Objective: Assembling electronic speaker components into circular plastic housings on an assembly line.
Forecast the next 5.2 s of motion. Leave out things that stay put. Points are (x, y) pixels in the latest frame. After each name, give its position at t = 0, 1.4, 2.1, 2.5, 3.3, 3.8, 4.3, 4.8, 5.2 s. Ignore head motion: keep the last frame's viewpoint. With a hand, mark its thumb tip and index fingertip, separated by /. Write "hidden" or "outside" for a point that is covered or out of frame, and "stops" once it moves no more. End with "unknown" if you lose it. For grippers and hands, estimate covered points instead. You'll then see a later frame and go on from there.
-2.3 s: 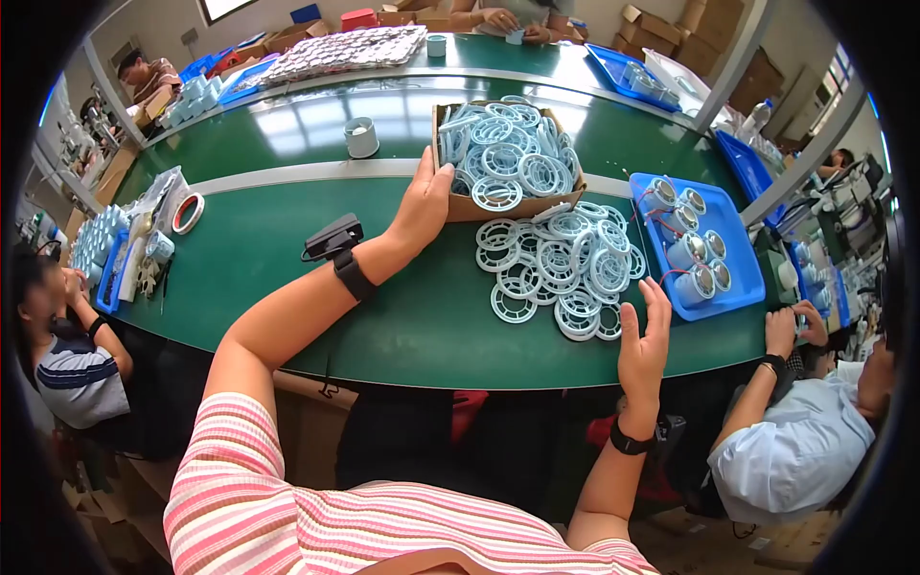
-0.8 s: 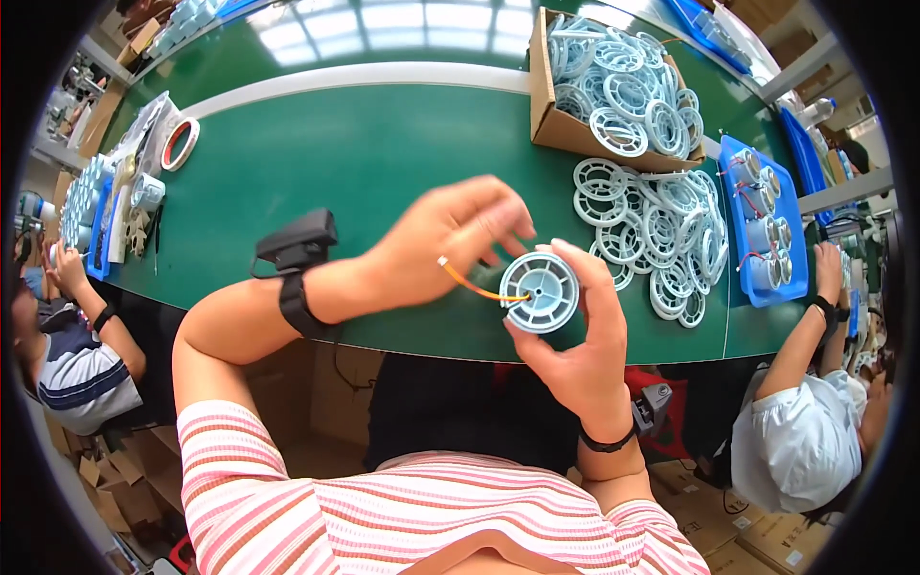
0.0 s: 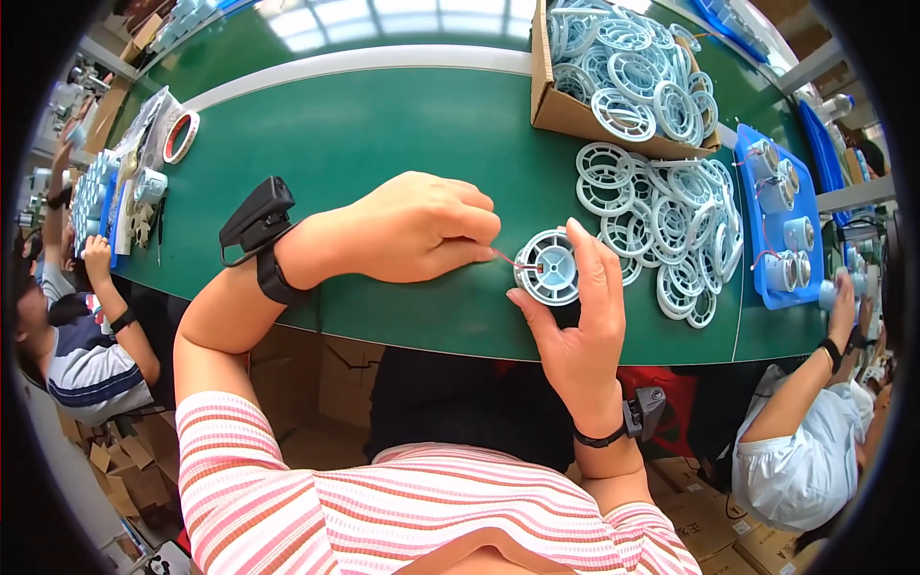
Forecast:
left hand: (481, 255)/(462, 241) outside outside outside outside outside (447, 116)/(411, 142) outside outside
right hand: (518, 297)/(571, 229) (614, 330)/(628, 307) (580, 329)/(594, 304) (576, 327)/(581, 307) (591, 341)/(593, 324) (606, 321)/(604, 305) (619, 315)/(614, 297) (610, 315)/(608, 300) (607, 319)/(607, 307)

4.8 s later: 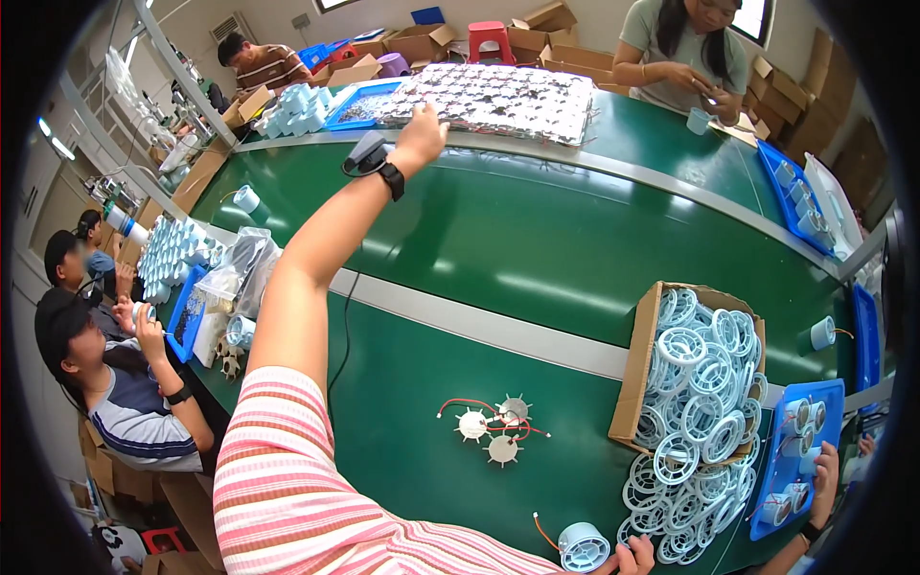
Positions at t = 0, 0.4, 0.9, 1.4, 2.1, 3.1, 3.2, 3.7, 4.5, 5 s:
left hand: (446, 127)/(427, 106) (438, 110)/(429, 111) (442, 104)/(445, 102) (452, 100)/(456, 100) (516, 399)/(530, 388) (556, 514)/(596, 494) (542, 529)/(578, 511) (526, 506)/(537, 493) (515, 494)/(528, 478) (485, 463)/(506, 451)
right hand: (619, 554)/(621, 545) (617, 553)/(620, 545) (604, 555)/(611, 547) (603, 555)/(615, 545) (617, 558)/(630, 547) (579, 540)/(586, 527) (575, 539)/(583, 527) (576, 539)/(595, 534) (517, 556)/(514, 559) (500, 549)/(494, 550)

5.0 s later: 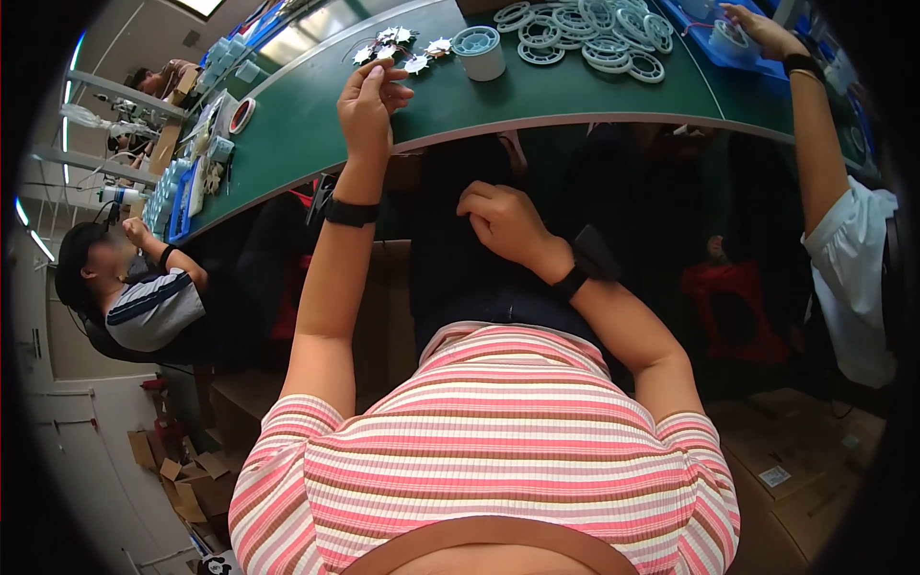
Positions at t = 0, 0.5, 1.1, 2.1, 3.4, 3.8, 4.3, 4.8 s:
light blue round plastic housing: (479, 52) (479, 52) (494, 68) stops
small white spoked speaker with red wire: (438, 47) (438, 47) (438, 47) (478, 38) (498, 55) (492, 58) (494, 62) (499, 69)
left hand: (375, 68)/(390, 60) (443, 80)/(446, 57) (432, 82)/(432, 55) (409, 35)/(409, 32) (465, 77)/(467, 71) (480, 91)/(475, 89) (480, 97)/(473, 90) (484, 100)/(474, 93)
right hand: (474, 213)/(466, 212) (506, 156)/(489, 157) (494, 98)/(479, 56) (493, 68)/(489, 32) (513, 71)/(489, 42) (514, 77)/(490, 49) (513, 89)/(491, 60) (524, 99)/(501, 72)

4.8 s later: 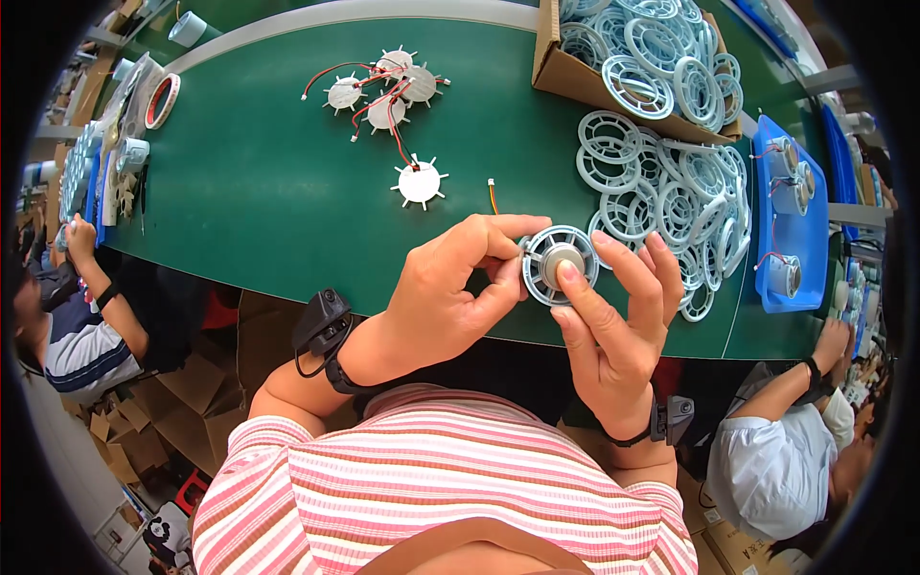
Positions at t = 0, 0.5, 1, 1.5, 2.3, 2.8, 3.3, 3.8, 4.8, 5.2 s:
light blue round plastic housing: (559, 266) (535, 273) (571, 145) stops
light blue round plastic housing: (171, 11) (171, 11) (171, 11) outside (522, 322) (523, 299) (518, 271) (511, 267) (520, 276) (520, 276)
small white spoked speaker with red wire: (562, 266) (535, 283) (582, 141) stops
small white spoked speaker with red wire: (418, 183) (418, 183) (418, 183) (418, 183) (418, 183) (418, 183) (418, 183) (419, 180) (580, 280) (537, 287)
left hand: (516, 264)/(509, 256) (497, 296)/(510, 237) (392, 199)/(406, 141) outside (488, 333)/(501, 296) (482, 342)/(490, 336) (443, 281)/(441, 275) (401, 174)/(414, 162) (513, 263)/(532, 252) (460, 277)/(478, 264)
right hand: (566, 301)/(562, 272) (540, 299)/(559, 276) (529, 270)/(567, 208) (503, 274)/(498, 244) (488, 328)/(500, 258) (503, 323)/(502, 262) (501, 285)/(519, 222) (479, 279)/(481, 269) (547, 313)/(590, 250) (547, 300)/(552, 272)

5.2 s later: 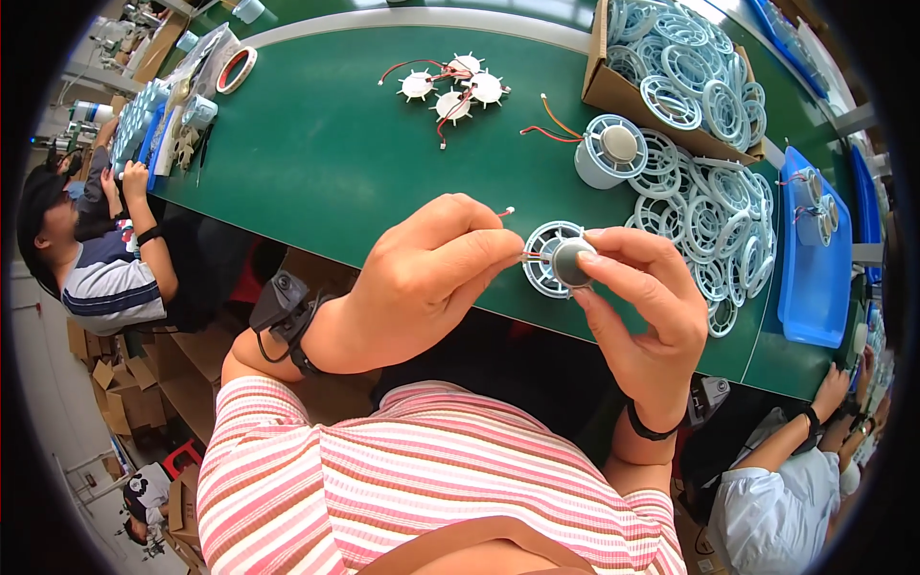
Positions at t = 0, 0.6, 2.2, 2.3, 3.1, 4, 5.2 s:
light blue round plastic housing: (555, 259) (554, 272) (590, 212) stops
light blue round plastic housing: outside outside outside outside (453, 204) (474, 241) (484, 224)
small white spoked speaker with red wire: (574, 262) (555, 268) (598, 211) stops
small white spoked speaker with red wire: (486, 88) (486, 88) (486, 88) (486, 88) (486, 88) (480, 88) (508, 256)
left hand: (502, 258)/(520, 244) (514, 276)/(508, 274) (467, 158)/(506, 107) (459, 105)/(499, 67) (445, 244)/(443, 164) (467, 112)/(459, 103) (454, 254)/(460, 262)
right hand: (580, 290)/(587, 255) (573, 307)/(568, 273) (561, 269)/(588, 222) (562, 266)/(599, 217) (537, 327)/(520, 314) (481, 272)/(471, 241) (515, 301)/(518, 245)

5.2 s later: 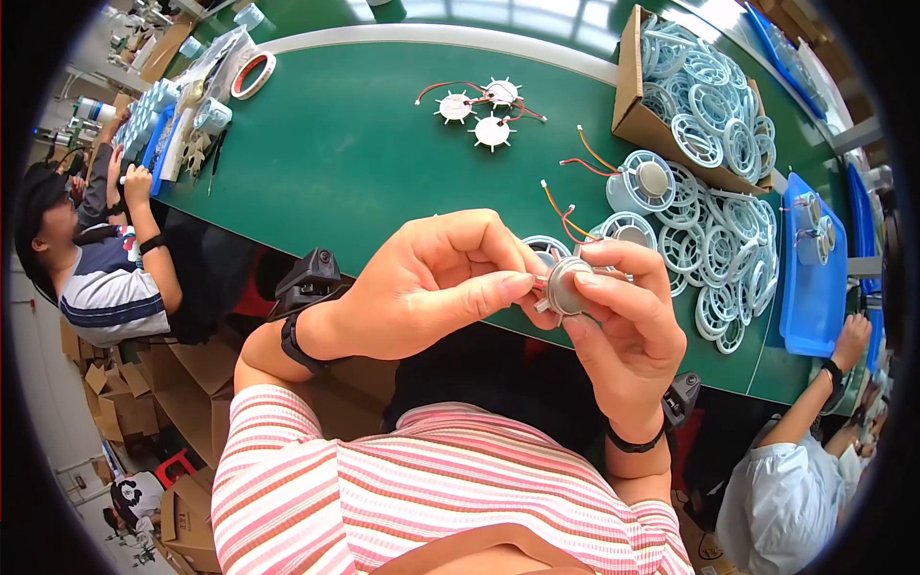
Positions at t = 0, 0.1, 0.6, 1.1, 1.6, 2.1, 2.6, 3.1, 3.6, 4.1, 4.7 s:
light blue round plastic housing: (543, 254) (543, 254) (543, 254) (531, 276) (538, 277) (551, 231) (600, 207) stops
light blue round plastic housing: outside outside outside outside outside outside outside (514, 216) (577, 287) (569, 299) (573, 308)
small white spoked speaker with red wire: (569, 286) (565, 294) (557, 271) (539, 275) (539, 277) (573, 241) (607, 203) stops
small white spoked speaker with red wire: (454, 106) (454, 106) (454, 106) (454, 106) (454, 106) (454, 106) (454, 106) (454, 106) (454, 106) (454, 106) (446, 129)
left hand: (516, 283)/(518, 291) (513, 283)/(516, 291) (497, 258)/(503, 255) (500, 274)/(499, 272) (495, 276)/(495, 276) (488, 291)/(491, 247) outside (457, 233)/(472, 218) (531, 308)/(542, 300) (498, 231)/(490, 231) (448, 118)/(444, 118)
right hand: (559, 325)/(573, 275) (559, 335)/(574, 282) (564, 305)/(567, 268) (558, 307)/(546, 274) (543, 321)/(542, 278) (557, 261)/(546, 212) (577, 318)/(559, 295) (563, 322)/(600, 268) (540, 315)/(577, 221) (541, 304)/(548, 295) (536, 301)/(544, 294)

